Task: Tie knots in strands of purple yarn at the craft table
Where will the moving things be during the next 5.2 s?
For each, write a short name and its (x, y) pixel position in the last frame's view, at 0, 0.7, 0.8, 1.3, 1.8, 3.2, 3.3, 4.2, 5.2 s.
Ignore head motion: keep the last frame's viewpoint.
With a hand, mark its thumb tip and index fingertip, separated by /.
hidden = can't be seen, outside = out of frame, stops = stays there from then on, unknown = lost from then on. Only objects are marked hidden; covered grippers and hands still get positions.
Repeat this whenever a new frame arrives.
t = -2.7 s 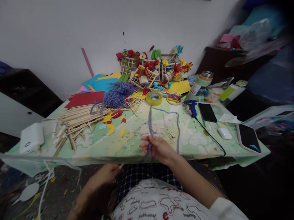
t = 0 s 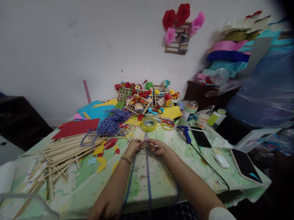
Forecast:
left hand: (147, 141)/(145, 144) (141, 138)/(139, 142) (141, 138)/(139, 141) (140, 139)/(140, 142) (142, 139)/(142, 139) (145, 145)/(144, 143) (145, 145)/(144, 143) (139, 136)/(138, 137) (119, 147)/(120, 145)
right hand: (147, 140)/(148, 142) (148, 140)/(154, 144) (149, 144)/(156, 144) (150, 140)/(151, 138) (147, 138)/(147, 138) (146, 136)/(149, 139) (146, 136)/(149, 139) (147, 142)/(153, 140) (148, 146)/(152, 144)

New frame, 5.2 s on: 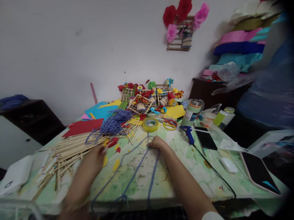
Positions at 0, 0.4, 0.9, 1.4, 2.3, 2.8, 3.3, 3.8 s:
purple yarn strands: (148, 150) (149, 148) (149, 150) (150, 151) (145, 156) stops
left hand: (117, 146)/(118, 144) (147, 139)/(147, 138) (145, 139)/(146, 138) (148, 141)/(145, 141) (147, 143)/(144, 141) (143, 134)/(141, 138) (143, 141)/(142, 140) (147, 144)/(143, 143)
right hand: (148, 146)/(152, 144) (148, 145)/(151, 143) (148, 145)/(152, 139) (151, 136)/(154, 137) (148, 140)/(151, 140) (147, 145)/(150, 140) (146, 145)/(152, 139) (148, 142)/(153, 140)

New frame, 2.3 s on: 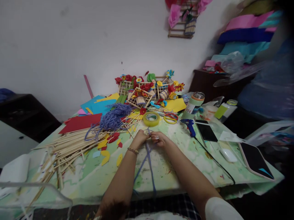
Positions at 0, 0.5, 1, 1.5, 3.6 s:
purple yarn strands: (148, 150) (147, 150) (148, 151) (148, 151) (156, 150)
left hand: (149, 137)/(146, 136) (144, 129)/(143, 132) (146, 135)/(144, 135) (149, 138)/(146, 138) unknown
right hand: (150, 135)/(154, 135) (149, 140)/(152, 134) (148, 139)/(153, 133) (150, 137)/(155, 134) (158, 137)/(162, 139)

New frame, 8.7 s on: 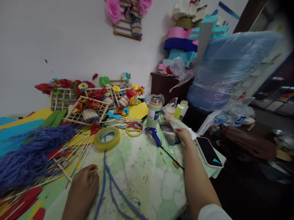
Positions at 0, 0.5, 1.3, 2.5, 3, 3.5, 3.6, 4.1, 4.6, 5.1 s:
purple yarn strands: (109, 175) (109, 175) (109, 175) (109, 175) (109, 175) (112, 184) (113, 180) (112, 181) (112, 183) (113, 180)
left hand: (96, 172)/(97, 167) (96, 172)/(96, 166) (95, 172)/(96, 166) (95, 173)/(96, 166) (95, 172)/(97, 169) (102, 182)/(102, 174) (100, 183)/(102, 175) (95, 180)/(100, 179) (114, 182)/(107, 193) (108, 184)/(108, 195)
right hand: (174, 130)/(174, 130) (173, 135)/(173, 130) (173, 134)/(173, 130) (174, 132)/(174, 130) (194, 121)/(191, 125) (115, 189)/(111, 182) (114, 191)/(111, 183) (117, 187)/(113, 186) (114, 194)/(113, 184) (112, 181)/(110, 177)

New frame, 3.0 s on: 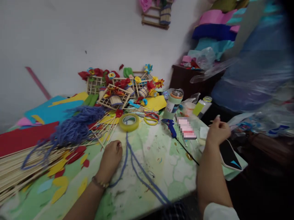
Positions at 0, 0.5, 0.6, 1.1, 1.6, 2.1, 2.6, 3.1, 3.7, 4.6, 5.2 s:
purple yarn strands: (131, 156) (130, 160) (131, 158) (130, 160) (130, 161) (131, 159) (125, 164) (125, 165) (125, 164) (127, 165) (123, 164)
left hand: (121, 145)/(122, 144) (125, 154)/(125, 148) (124, 154)/(125, 150) (121, 151)/(123, 152) (134, 156)/(129, 163) (130, 156)/(129, 164) (124, 159)/(122, 166) (121, 163)/(120, 166) (120, 163)/(119, 166) (120, 166)/(119, 164) (111, 166)/(112, 168)
right hand: (217, 118)/(212, 122) (137, 160)/(134, 155) (135, 163)/(132, 157) (136, 161)/(133, 159) (134, 165)/(133, 158) (133, 155)/(131, 152) (127, 149)/(129, 151) (128, 158)/(128, 157) (127, 157)/(122, 160) (124, 154)/(122, 161) (125, 166)/(135, 158)

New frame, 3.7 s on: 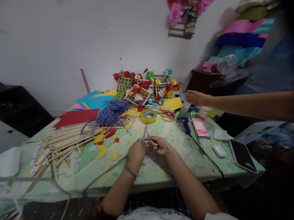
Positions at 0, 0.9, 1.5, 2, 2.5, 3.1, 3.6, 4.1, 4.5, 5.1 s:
purple yarn strands: (147, 144) (149, 144) (145, 143) (149, 141) (149, 144) (147, 143) (148, 145) (153, 145) (153, 146) (151, 146)
left hand: (144, 142)/(142, 145) (144, 144)/(142, 143) (137, 143)/(137, 145) (114, 178)/(113, 180) unknown
right hand: (149, 139)/(146, 140) (147, 136)/(147, 139) (147, 145)/(155, 141) (151, 139)/(156, 140) (150, 141)/(156, 141) (147, 144)/(150, 135) (146, 144)/(153, 143) (161, 142)/(163, 143) (167, 142)/(166, 143) unknown

